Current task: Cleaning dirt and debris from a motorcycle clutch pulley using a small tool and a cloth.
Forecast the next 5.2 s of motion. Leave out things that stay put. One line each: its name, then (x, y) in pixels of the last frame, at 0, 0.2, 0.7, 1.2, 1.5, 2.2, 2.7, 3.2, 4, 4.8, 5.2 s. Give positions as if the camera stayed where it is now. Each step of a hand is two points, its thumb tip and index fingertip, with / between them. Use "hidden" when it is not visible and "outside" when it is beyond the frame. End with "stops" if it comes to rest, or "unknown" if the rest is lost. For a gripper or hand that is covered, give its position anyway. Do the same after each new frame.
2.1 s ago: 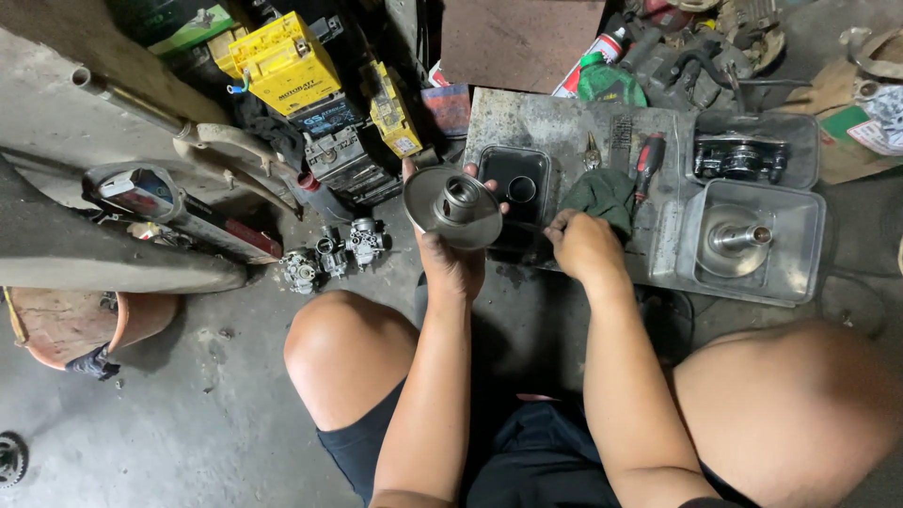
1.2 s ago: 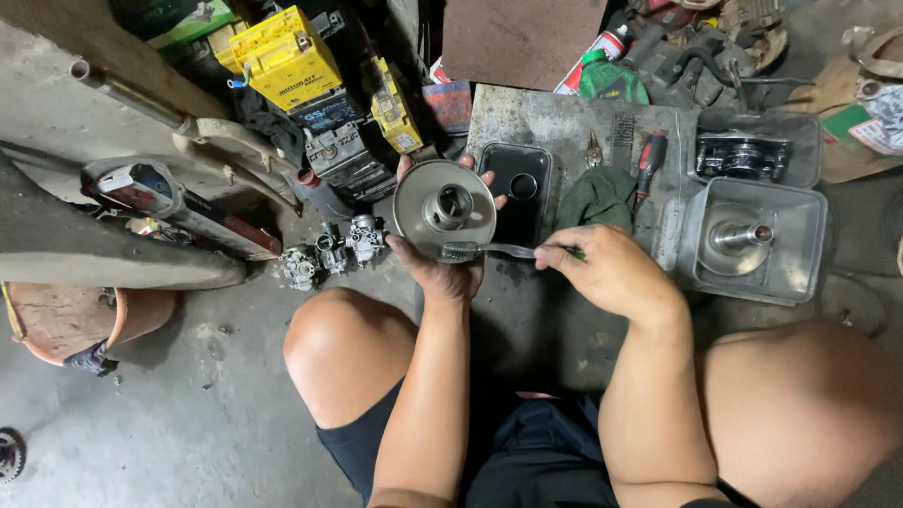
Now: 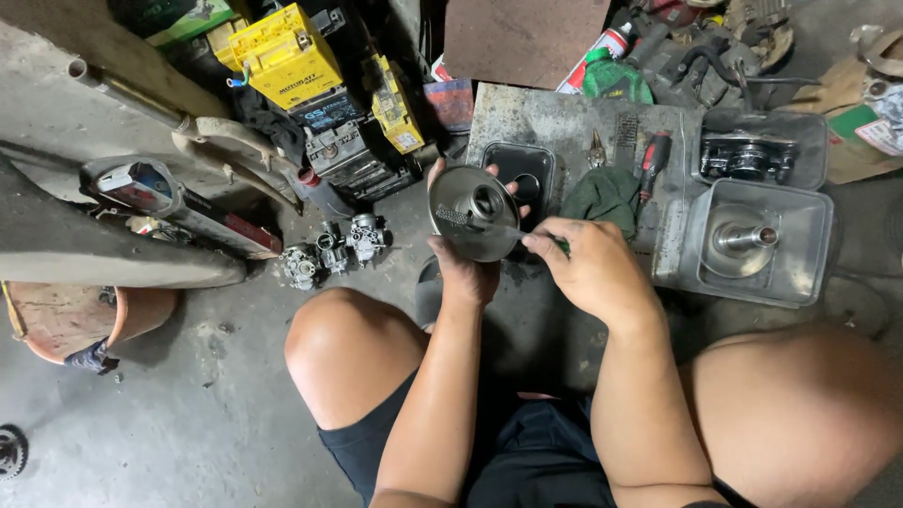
round metal clutch pulley half: (474, 213) (460, 211) (458, 210) (457, 211) (470, 213) (468, 214) (483, 222) (499, 240) (495, 233) (499, 236) (491, 230)
small wire brush with green handle: (505, 230) (519, 247) (515, 254) (541, 226) (546, 209) (534, 201) (544, 203) (558, 209) (556, 197) (534, 220) (570, 203)
left hand: (425, 245)/(436, 163) (403, 245)/(419, 164) (407, 234)/(413, 163) (404, 214)/(415, 163) (408, 203)/(431, 160) (407, 194)/(446, 153) (418, 193)/(472, 158) (431, 192)/(520, 181) (426, 190)/(517, 185) (433, 192)/(515, 171) (428, 190)/(504, 165)
right hand: (534, 239)/(532, 239) (544, 249)/(538, 257) (546, 258)/(540, 272) (572, 235)/(568, 238) (575, 220)/(572, 219) (565, 214)/(561, 218) (574, 217)/(571, 218) (590, 214)/(587, 216) (588, 209)/(584, 215) (564, 223)/(560, 227) (603, 211)/(603, 216)

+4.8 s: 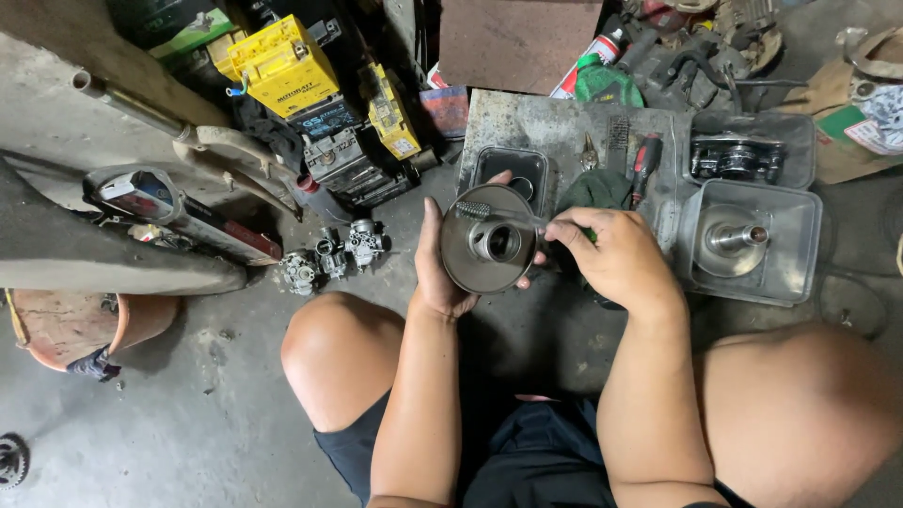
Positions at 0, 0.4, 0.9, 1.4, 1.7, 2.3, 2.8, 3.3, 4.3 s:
round metal clutch pulley half: (488, 238) (480, 233) (480, 236) (475, 218) (487, 199) (505, 179) (474, 173) stops
small wire brush with green handle: (522, 222) (558, 204) (547, 204) (549, 206) (550, 202) (550, 223) (528, 219) (556, 185) (545, 216)
left hand: (422, 196)/(503, 174) (416, 195)/(492, 169) (419, 199)/(491, 170) (471, 223)/(477, 159) (486, 205)/(483, 129) (494, 200)/(493, 106) (428, 183)/(450, 101) (420, 170)/(449, 118) (414, 159)/(463, 128)
right hand: (552, 224)/(548, 229) (590, 211)/(590, 217) (573, 204)/(571, 206) (563, 204)/(561, 203) (568, 208)/(563, 207) (570, 228)/(564, 232) (547, 221)/(542, 232) (581, 198)/(576, 206) (572, 232)/(568, 237)

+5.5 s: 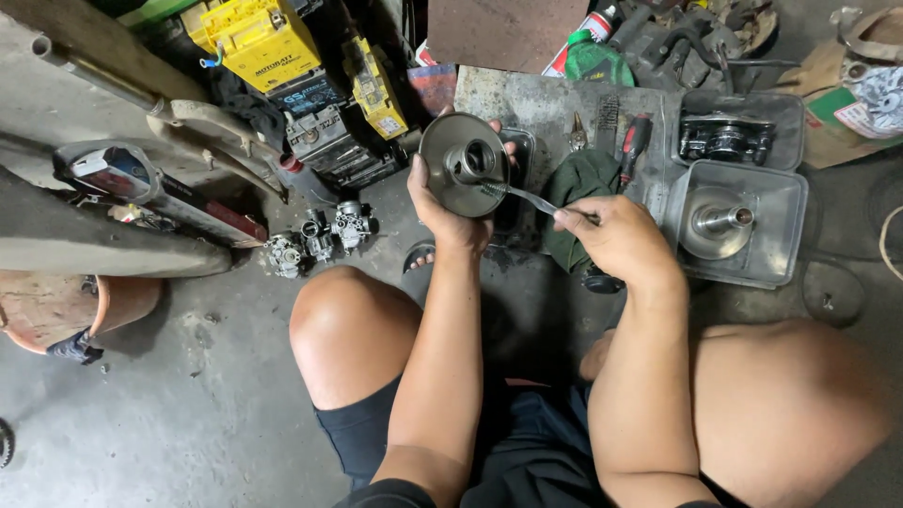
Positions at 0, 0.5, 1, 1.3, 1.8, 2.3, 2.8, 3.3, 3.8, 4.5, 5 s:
round metal clutch pulley half: (464, 165) (468, 163) (472, 166) (479, 167) (482, 164) (502, 167) (500, 167) (473, 163) (457, 158) (464, 166) (465, 160)
small wire brush with green handle: (539, 203) (516, 215) (548, 199) (557, 189) (562, 171) (557, 199) (543, 215) (535, 206) (509, 207) (548, 170) (525, 189)
left hand: (410, 157)/(440, 115) (408, 154)/(440, 108) (415, 149)/(453, 106) (425, 145)/(469, 108) (472, 166)/(489, 108) (527, 189)/(515, 117) (525, 190)/(515, 118) (464, 165)/(476, 106) (403, 140)/(436, 99) (412, 137)/(463, 113) (437, 155)/(462, 96)
right hand: (565, 215)/(560, 221) (546, 226)/(539, 243) (573, 212)/(569, 217) (579, 205)/(577, 207) (583, 190)/(584, 187) (577, 209)/(570, 213) (546, 214)/(544, 219) (549, 212)/(553, 215) (523, 207)/(538, 233) (556, 178)/(552, 180) (546, 206)/(541, 218)

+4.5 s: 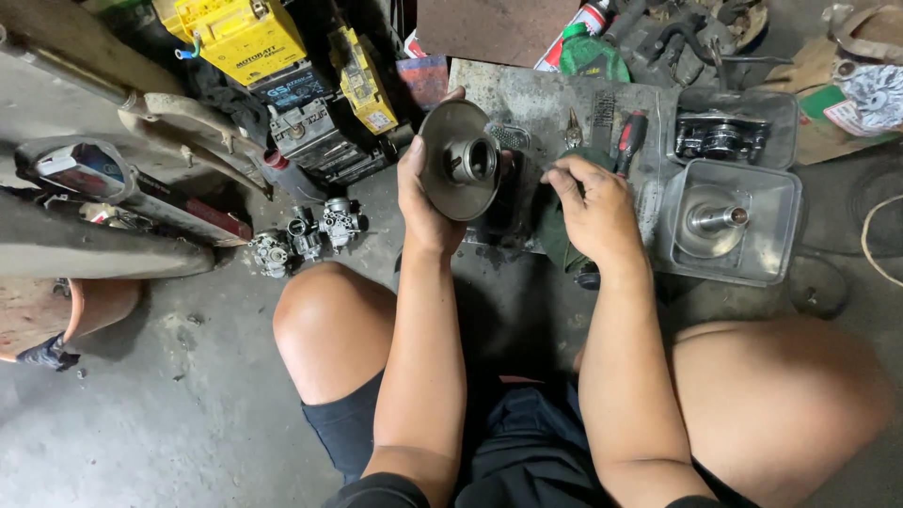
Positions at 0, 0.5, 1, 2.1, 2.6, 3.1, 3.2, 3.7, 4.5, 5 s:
small wire brush with green handle: (542, 164) (519, 183) (526, 173) (529, 196) (520, 215) (508, 209) (511, 206) (519, 200) (501, 212) (533, 208)
left hand: (406, 129)/(458, 105) (432, 148)/(456, 87) (446, 168)/(455, 93) (459, 176)/(461, 97) (436, 170)/(447, 91) (403, 160)/(436, 92) (403, 159)/(437, 96) (397, 155)/(430, 96) (400, 155)/(429, 97) (439, 159)/(442, 97)
right hand: (550, 172)/(546, 175) (540, 200)/(535, 212) (545, 190)/(545, 203) (548, 212)/(551, 225) (544, 229)/(544, 246) (527, 217)/(522, 242) (529, 211)/(527, 235) (535, 204)/(537, 206) (519, 223)/(521, 246) (558, 224)/(556, 246)

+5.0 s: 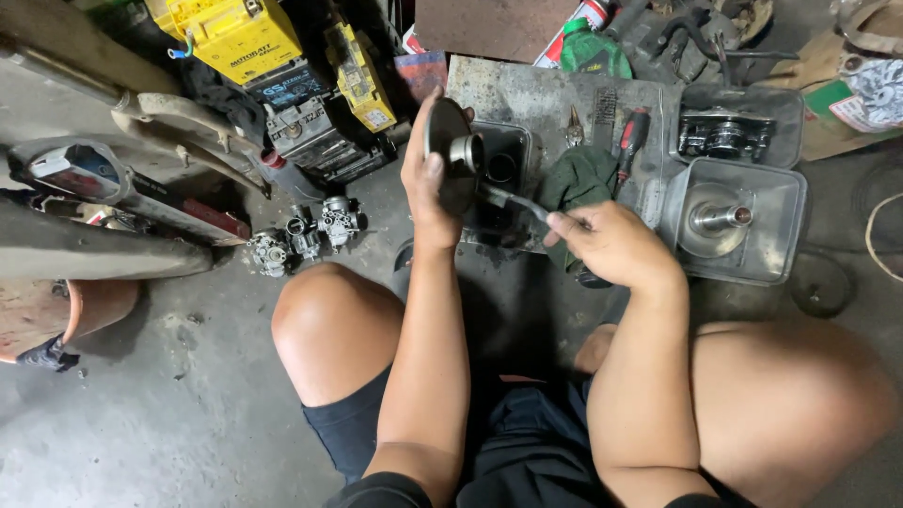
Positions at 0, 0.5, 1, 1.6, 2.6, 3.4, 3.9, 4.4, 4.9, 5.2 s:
round metal clutch pulley half: (450, 155) (497, 166) (474, 161) (451, 158) (436, 159) (462, 167) (442, 156) (429, 153) (450, 160) (450, 161)
small wire brush with green handle: (532, 207) (559, 191) (550, 166) (522, 189) (511, 207) (528, 170) (509, 210) (501, 213) (521, 184) (528, 167)
left hand: (436, 159)/(439, 96) (525, 191)/(506, 112) (452, 164)/(465, 99) (419, 158)/(437, 90) (394, 173)/(411, 95) (411, 152)/(457, 94) (407, 160)/(422, 90) (422, 175)/(401, 97) (422, 166)/(423, 99) (408, 160)/(428, 100)
right hand: (557, 223)/(555, 245) (573, 201)/(570, 226) (571, 187)/(566, 185) (540, 206)/(528, 216) (534, 223)/(526, 236) (545, 183)/(541, 185) (531, 224)/(523, 240) (523, 231)/(515, 255) (537, 204)/(534, 211) (548, 191)/(544, 196)

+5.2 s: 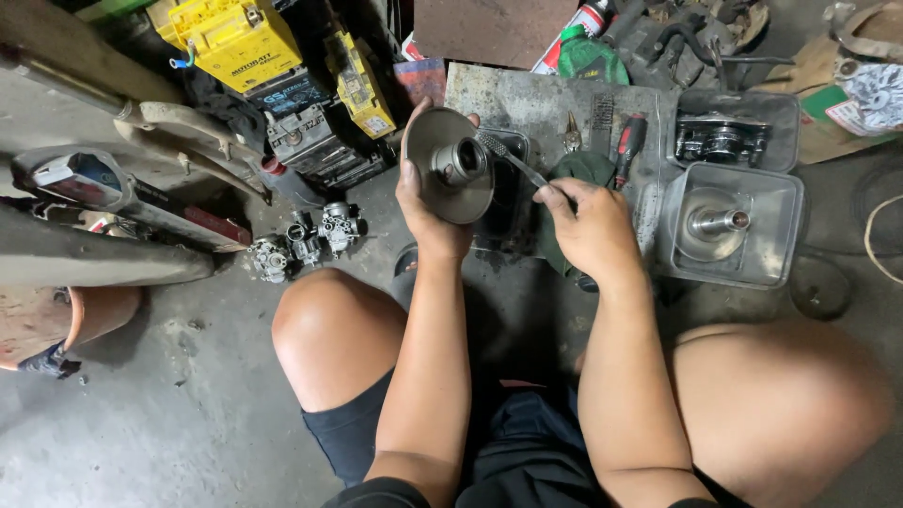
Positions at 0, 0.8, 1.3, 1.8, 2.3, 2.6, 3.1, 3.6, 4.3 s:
round metal clutch pulley half: (450, 165) (462, 167) (479, 171) (453, 166) (466, 173) (468, 177) (473, 169) (475, 171) (518, 223)
small wire brush with green handle: (528, 171) (502, 230) (492, 201) (518, 211) (543, 189) (540, 218) (504, 206) (499, 192) (560, 205)
left hand: (408, 165)/(427, 105) (383, 152)/(448, 103) (416, 161)/(464, 107) (379, 149)/(439, 101) (392, 139)/(469, 105) (398, 135)/(478, 111) (415, 142)/(474, 116) (436, 167)/(459, 106) (443, 142)/(536, 153)
right hand: (548, 194)/(544, 199) (525, 241)/(522, 260) (508, 222)/(501, 255) (541, 225)/(538, 241) (565, 203)/(559, 204) (569, 229)/(563, 230) (528, 223)/(522, 233) (512, 221)/(507, 243) (586, 199)/(588, 211)

